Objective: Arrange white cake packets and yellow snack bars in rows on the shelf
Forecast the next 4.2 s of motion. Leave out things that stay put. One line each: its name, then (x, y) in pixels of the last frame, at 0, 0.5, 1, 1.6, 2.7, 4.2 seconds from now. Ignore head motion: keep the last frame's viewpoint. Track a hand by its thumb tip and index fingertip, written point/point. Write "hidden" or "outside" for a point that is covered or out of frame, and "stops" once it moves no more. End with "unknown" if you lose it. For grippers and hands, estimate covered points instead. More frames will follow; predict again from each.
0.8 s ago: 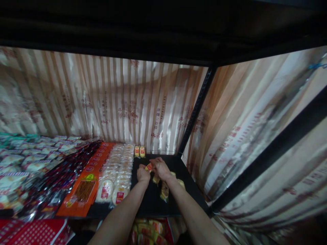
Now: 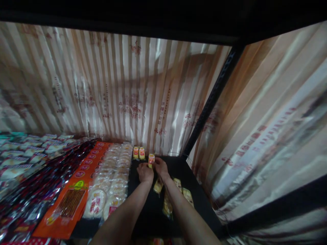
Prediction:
yellow snack packet with red label: (151, 160) (151, 153) (148, 153) stops
yellow snack packet with red label: (158, 185) (158, 185) (158, 185) (158, 185) (150, 189) (145, 187)
left hand: (148, 167)/(149, 166) (147, 163)/(147, 156) (145, 164)/(144, 156) (145, 164)/(147, 158) (154, 214)/(154, 195) (140, 175)/(143, 181)
right hand: (154, 162)/(152, 158) (152, 155)/(151, 152) (151, 154)/(150, 152) (154, 155)/(153, 154) (151, 185)/(149, 186) (148, 194)/(142, 187)

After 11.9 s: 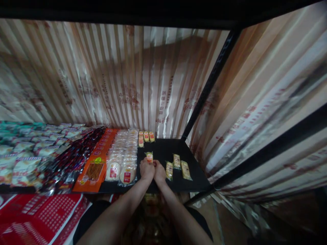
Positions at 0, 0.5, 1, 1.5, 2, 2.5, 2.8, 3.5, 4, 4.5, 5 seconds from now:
yellow snack packet with red label: (169, 171) (169, 171) (169, 171) (169, 171) (169, 171) (169, 171) (169, 171) (168, 167) (163, 173) (155, 174) (153, 171)
yellow snack packet with red label: (150, 158) (150, 145) (147, 140) stops
left hand: (150, 163)/(148, 159) (150, 148)/(152, 146) (147, 145)/(146, 142) (149, 147)/(150, 145) (147, 146)/(149, 143) (148, 149)/(151, 145) (151, 156)/(151, 153) (166, 179)/(169, 171) (165, 183)/(164, 175) (156, 179)/(155, 177) (150, 174)/(152, 173)
right hand: (153, 165)/(151, 163) (152, 149)/(151, 148) (149, 144)/(150, 142) (149, 144)/(150, 143) (149, 145)/(150, 140) (150, 148)/(150, 143) (152, 157)/(150, 150) (167, 178)/(167, 169) (167, 187)/(163, 178) (162, 184)/(156, 174) (159, 174)/(156, 168)

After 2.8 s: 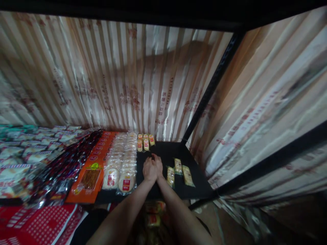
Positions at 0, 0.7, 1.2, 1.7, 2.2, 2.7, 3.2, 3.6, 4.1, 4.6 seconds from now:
yellow snack packet with red label: (171, 176) (170, 173) (164, 180) (155, 182) (153, 179) (155, 169) (155, 154) (152, 147) (146, 143) (147, 144)
left hand: (152, 162)/(151, 158) (168, 187)/(171, 177) (168, 192)/(165, 182) (157, 187)/(156, 185) (151, 182)/(153, 180) (153, 175)/(154, 171) (155, 159)/(155, 155) (150, 153)/(148, 148) (145, 153)/(143, 149) (144, 154)/(141, 151)
right hand: (152, 162)/(150, 155) (169, 185)/(169, 175) (169, 197)/(164, 186) (164, 193)/(158, 182) (161, 182)/(158, 175) (156, 172)/(156, 170) (157, 156)/(156, 153) (155, 149)/(154, 147) (143, 149)/(142, 148) (143, 154)/(141, 151)

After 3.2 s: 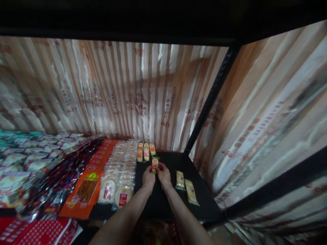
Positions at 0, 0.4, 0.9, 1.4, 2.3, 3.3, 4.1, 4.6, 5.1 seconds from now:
yellow snack packet with red label: (155, 165) (152, 157) (147, 152) (147, 153) hidden (148, 156) (147, 153) stops
left hand: (155, 171)/(154, 166) (149, 164)/(147, 158) (144, 163)/(143, 159) (143, 165)/(141, 160) (143, 162)/(142, 158) (144, 162)/(141, 159) (145, 166)/(142, 161) (145, 165)/(143, 160) (149, 174)/(150, 172)
right hand: (157, 167)/(156, 164) (155, 159)/(154, 157) (142, 159)/(142, 158) (142, 164)/(141, 160) (147, 147)/(145, 145) (144, 139)/(142, 140) (149, 159)/(151, 155) (149, 159)/(150, 156) (150, 173)/(150, 167)

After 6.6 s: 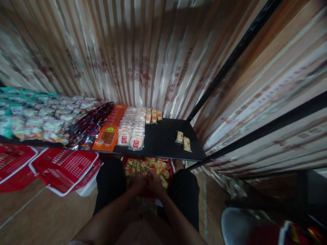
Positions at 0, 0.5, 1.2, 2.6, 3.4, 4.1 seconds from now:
yellow snack packet with red label: (147, 175) (148, 170) (149, 168) (157, 133) (156, 122) (156, 121)

